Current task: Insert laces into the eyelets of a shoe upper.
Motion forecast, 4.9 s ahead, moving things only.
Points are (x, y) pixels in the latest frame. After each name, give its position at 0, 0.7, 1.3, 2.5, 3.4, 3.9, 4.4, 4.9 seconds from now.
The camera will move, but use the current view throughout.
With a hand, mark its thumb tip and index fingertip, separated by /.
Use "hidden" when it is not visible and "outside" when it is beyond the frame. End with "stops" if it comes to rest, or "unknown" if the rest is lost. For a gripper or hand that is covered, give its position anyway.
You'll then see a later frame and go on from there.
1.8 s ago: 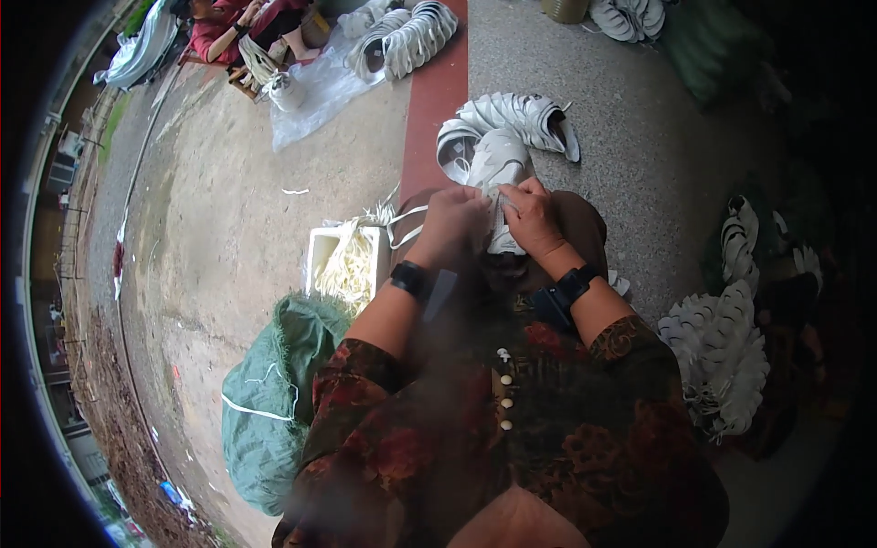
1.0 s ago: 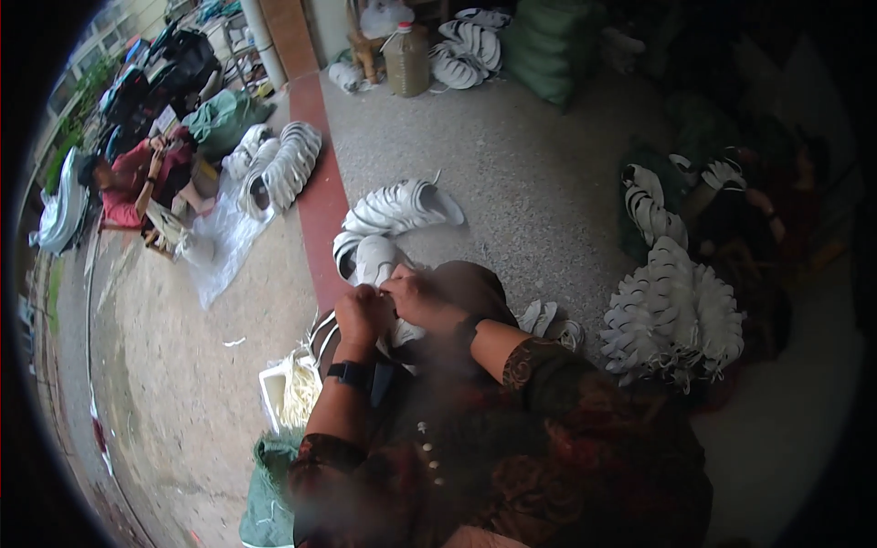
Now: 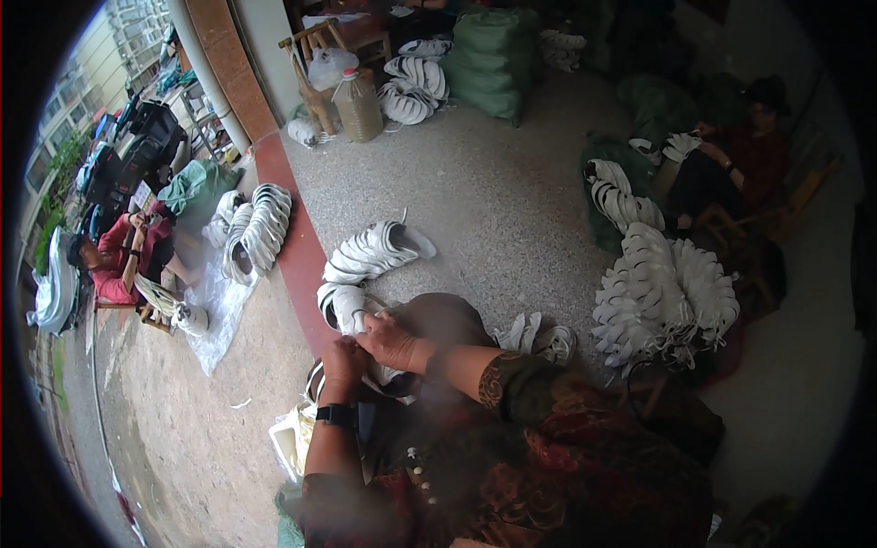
white flat shoelace: (315, 377) (349, 339) (378, 315) (356, 344) (337, 344) (336, 359) hidden hidden
left hand: (360, 346)/(357, 347) (357, 359)/(360, 353) (389, 355)/(381, 356) (341, 336)/(340, 331) (333, 330)/(337, 321) (326, 338)/(329, 323) (324, 339)/(314, 333) (309, 357)/(305, 353)
right hand: (362, 343)/(361, 339) (362, 359)/(366, 355) (410, 275)/(409, 288) (356, 318)/(346, 312) (340, 324)/(335, 331) (336, 329)/(326, 328) (343, 322)/(337, 318) (333, 333)/(328, 327)

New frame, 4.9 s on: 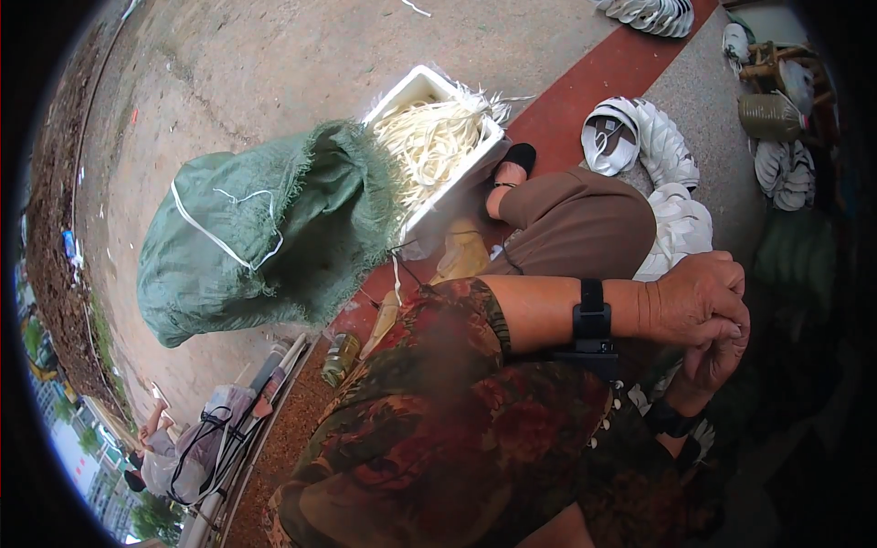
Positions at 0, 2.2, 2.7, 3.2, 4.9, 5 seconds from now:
white shoe upper: (674, 244) (663, 257) (654, 246) (648, 239) (658, 244) (656, 239)
white flat shoelace: hidden (732, 480) (732, 482) (732, 534) (641, 300) (640, 297)
left hand: (732, 337)/(738, 334) (643, 284)/(661, 259) (660, 241)/(660, 230) (652, 223)/(652, 223) (633, 323)/(637, 314) (635, 312)/(641, 308)

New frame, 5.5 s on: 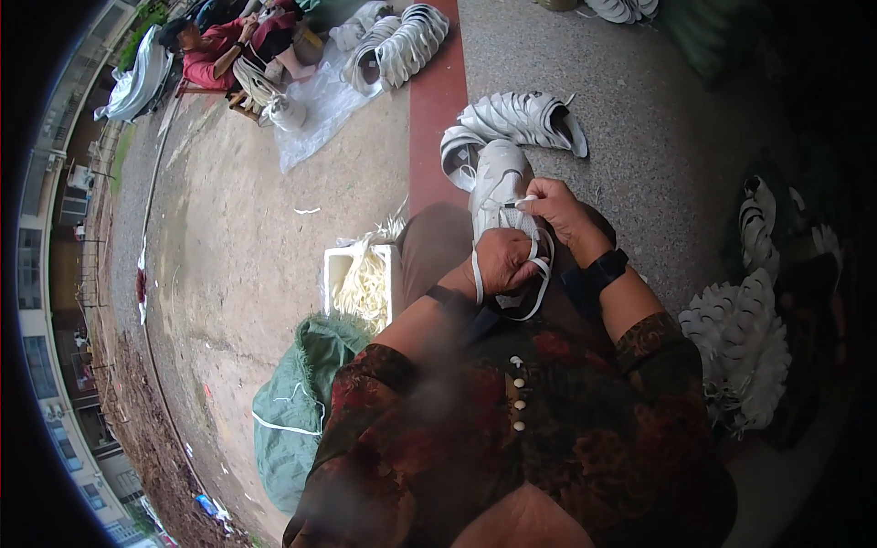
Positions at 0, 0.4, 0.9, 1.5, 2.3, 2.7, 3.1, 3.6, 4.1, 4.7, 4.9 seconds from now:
white flat shoelace: (534, 249) (534, 250) (532, 251) (525, 268) (539, 285) (531, 269) (527, 255) (512, 222) (515, 218) (508, 208) (508, 208)
left hand: (542, 264)/(531, 260) (542, 266)/(534, 261) (539, 270)/(534, 263) (572, 335)/(540, 330) (562, 349)/(542, 338) (568, 356)/(548, 344) (551, 338)/(536, 327) (289, 296)/(306, 311) (445, 242)/(447, 226) (489, 235)/(483, 231) (496, 227)/(484, 224)
right hand: (520, 207)/(529, 205) (530, 201)/(529, 197) (523, 196)/(533, 204) (497, 193)/(518, 195) (529, 219)/(538, 227) (522, 229)/(511, 215) (512, 199)/(509, 206) (613, 213)/(610, 224) (600, 235)/(596, 214) (529, 238)/(528, 219) (525, 229)/(527, 213)

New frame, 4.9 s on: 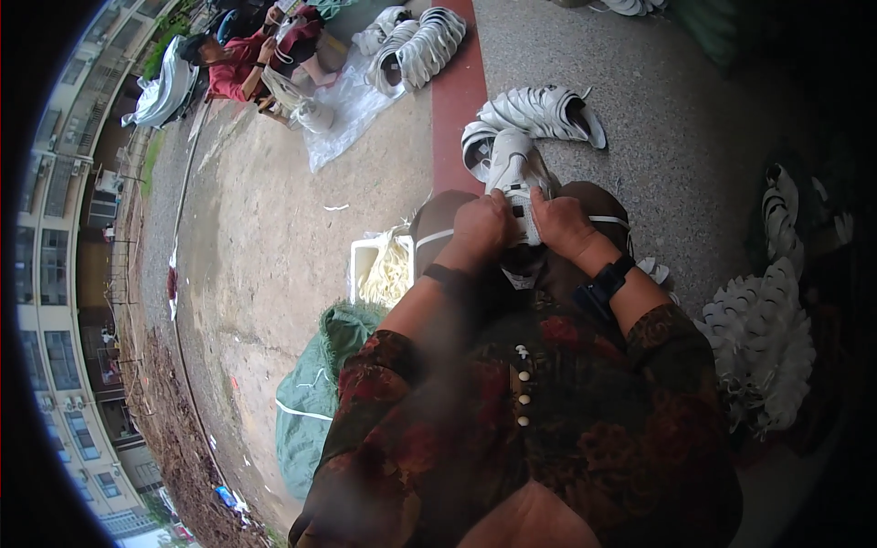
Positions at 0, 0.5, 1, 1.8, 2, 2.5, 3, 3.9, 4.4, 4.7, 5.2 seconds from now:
white flat shoelace: (518, 190) (518, 190) (517, 199) (523, 202) (526, 202) (518, 197) (523, 188) (523, 187) (535, 189) (538, 187) (472, 211)
left hand: (508, 210)/(496, 207) (502, 209)/(492, 205) (484, 231)/(484, 226) (361, 278)/(361, 275) (353, 306)/(353, 304) (376, 312)/(373, 323) (485, 224)/(486, 224) (496, 208)/(493, 209) (524, 210)/(522, 210) (527, 209)/(524, 208) (472, 246)/(476, 235)
right hand: (536, 211)/(537, 196) (532, 208)/(532, 193) (566, 204)/(568, 205) (706, 251)/(705, 249) (721, 291)/(719, 293) (682, 283)/(685, 288) (545, 186)/(551, 190) (539, 192)/(543, 192) (544, 199)/(541, 197) (544, 201)/(539, 199) (522, 205)/(521, 201)

